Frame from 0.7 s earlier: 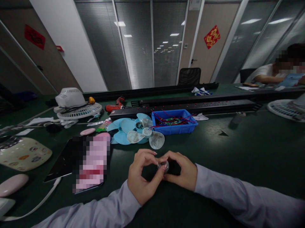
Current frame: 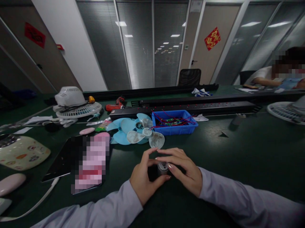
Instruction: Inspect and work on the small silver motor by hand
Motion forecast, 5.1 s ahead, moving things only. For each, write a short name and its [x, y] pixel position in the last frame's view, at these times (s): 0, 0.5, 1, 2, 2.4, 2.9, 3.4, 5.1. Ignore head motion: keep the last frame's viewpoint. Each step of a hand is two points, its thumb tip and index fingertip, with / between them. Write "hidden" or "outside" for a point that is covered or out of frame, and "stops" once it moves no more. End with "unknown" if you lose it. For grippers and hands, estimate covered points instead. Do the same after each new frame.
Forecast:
left hand: [167, 176]/[158, 149] [169, 177]/[160, 153] stops
right hand: [170, 166]/[158, 159] [161, 163]/[159, 163] [187, 173]/[184, 171] [170, 162]/[167, 164] [165, 164]/[160, 162] stops

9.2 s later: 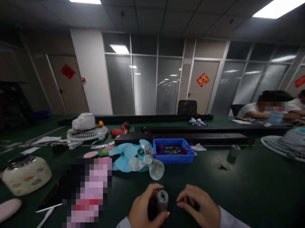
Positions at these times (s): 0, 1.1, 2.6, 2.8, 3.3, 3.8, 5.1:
left hand: [165, 221]/[164, 192] [167, 218]/[166, 193] [164, 218]/[165, 190] [164, 217]/[163, 187] [162, 214]/[164, 189] [162, 214]/[165, 191] [133, 219]/[138, 211]
right hand: [179, 206]/[178, 206] [164, 194]/[162, 195] [186, 208]/[182, 205] [190, 215]/[185, 210] [181, 200]/[180, 195] [164, 195]/[163, 193] [161, 216]/[158, 195]

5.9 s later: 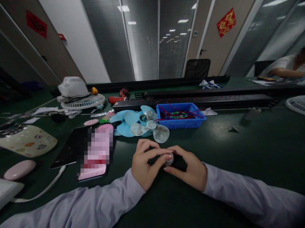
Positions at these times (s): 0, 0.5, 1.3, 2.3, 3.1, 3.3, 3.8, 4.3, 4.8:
left hand: [167, 153]/[171, 150] [169, 157]/[172, 153] [154, 154]/[158, 148] [167, 156]/[171, 153] [151, 173]/[154, 169] [150, 154]/[152, 150] [166, 153]/[169, 150] [166, 155]/[171, 151] [168, 156]/[171, 153]

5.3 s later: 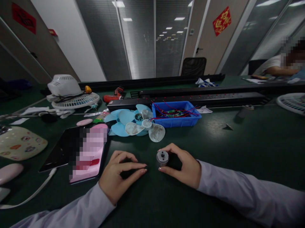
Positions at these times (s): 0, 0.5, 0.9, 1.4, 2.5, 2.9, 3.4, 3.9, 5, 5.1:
left hand: [143, 170]/[146, 165] [148, 161]/[148, 158] [163, 152]/[165, 149] [163, 156]/[166, 152] [147, 177]/[151, 172] [160, 156]/[164, 152] [164, 156]/[165, 149] [161, 154]/[162, 151] [154, 152]/[158, 150] [157, 151]/[162, 151]

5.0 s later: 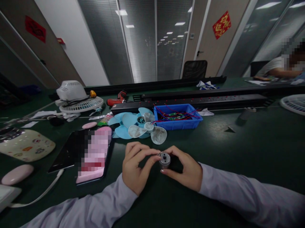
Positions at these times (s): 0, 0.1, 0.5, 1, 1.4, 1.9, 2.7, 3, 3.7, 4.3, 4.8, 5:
left hand: [155, 154]/[159, 152] [159, 153]/[164, 153] [160, 155]/[167, 152] [161, 157]/[165, 152] [161, 159]/[166, 152] [164, 156]/[168, 154] [147, 162]/[152, 157] [162, 156]/[167, 153] [158, 156]/[162, 152] [143, 167]/[147, 160] [162, 157]/[167, 154] [161, 158]/[168, 153]

